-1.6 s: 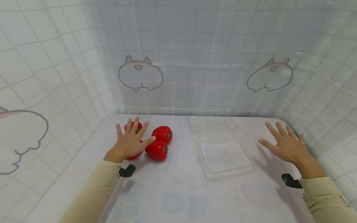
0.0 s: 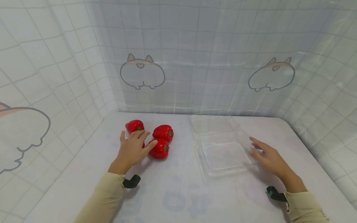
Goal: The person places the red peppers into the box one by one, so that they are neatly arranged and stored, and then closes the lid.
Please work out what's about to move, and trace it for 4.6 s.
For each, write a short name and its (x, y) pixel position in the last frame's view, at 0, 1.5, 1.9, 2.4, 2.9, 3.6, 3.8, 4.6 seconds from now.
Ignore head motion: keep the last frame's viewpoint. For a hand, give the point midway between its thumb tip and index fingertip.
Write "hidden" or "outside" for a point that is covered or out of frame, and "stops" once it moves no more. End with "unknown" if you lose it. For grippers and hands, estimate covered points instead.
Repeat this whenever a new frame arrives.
red bell pepper: (134, 149) (134, 149) (134, 149) (133, 147) (134, 147) (134, 145) (134, 144) (137, 137)
left hand: (147, 139) (130, 138) (129, 140) (129, 142) (130, 143) (128, 143) (128, 141) (129, 137)
right hand: (248, 145) (243, 161) (241, 159) (239, 157) (237, 158) stops

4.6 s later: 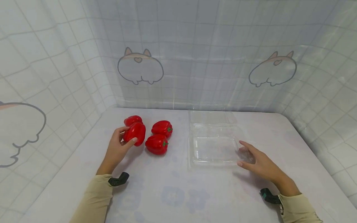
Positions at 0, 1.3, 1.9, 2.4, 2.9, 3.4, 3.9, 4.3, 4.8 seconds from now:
red bell pepper: (135, 134) (141, 128) (148, 123) (158, 121) (172, 120) (178, 121) (185, 122) (195, 125) (203, 129)
left hand: (127, 134) (133, 125) (140, 119) (151, 118) (164, 117) (171, 114) (179, 116) (189, 117) (198, 124)

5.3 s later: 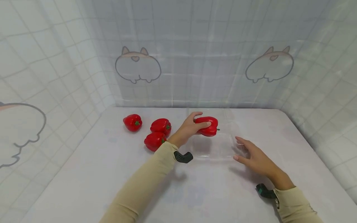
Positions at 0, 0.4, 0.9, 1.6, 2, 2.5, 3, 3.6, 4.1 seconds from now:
red bell pepper: (206, 126) (209, 127) (213, 130) (218, 132) (220, 133) (219, 133) (220, 133) stops
left hand: (201, 120) (206, 123) (211, 127) (214, 128) (217, 129) (214, 129) stops

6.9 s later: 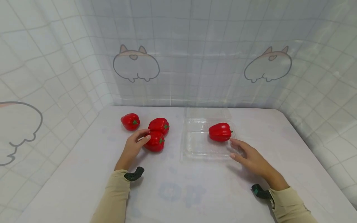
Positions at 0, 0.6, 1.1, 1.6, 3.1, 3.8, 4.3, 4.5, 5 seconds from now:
left hand: (144, 134) (143, 134) (147, 136) (147, 137) (145, 136) (147, 135) (150, 136) (152, 137) (157, 139)

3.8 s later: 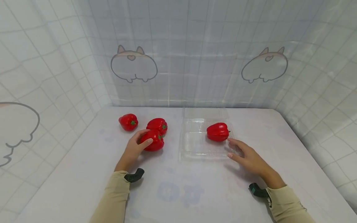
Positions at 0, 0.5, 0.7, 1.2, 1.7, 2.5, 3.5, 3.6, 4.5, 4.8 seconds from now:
red bell pepper: (152, 140) (154, 141) (155, 142) (159, 143) (159, 143) (167, 139) (182, 129) (183, 128) (191, 125) (193, 124)
left hand: (145, 136) (148, 137) (150, 137) (155, 139) (155, 139) (162, 136) (178, 125) (180, 125) (189, 122) (191, 121)

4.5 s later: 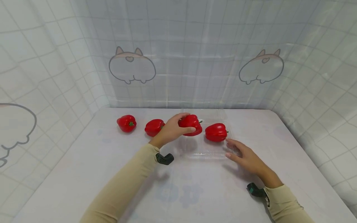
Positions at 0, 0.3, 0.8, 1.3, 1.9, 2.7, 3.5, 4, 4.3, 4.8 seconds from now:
red bell pepper: (190, 126) (192, 125) (194, 127) (195, 130) stops
left hand: (188, 123) (190, 122) (192, 124) (194, 128) stops

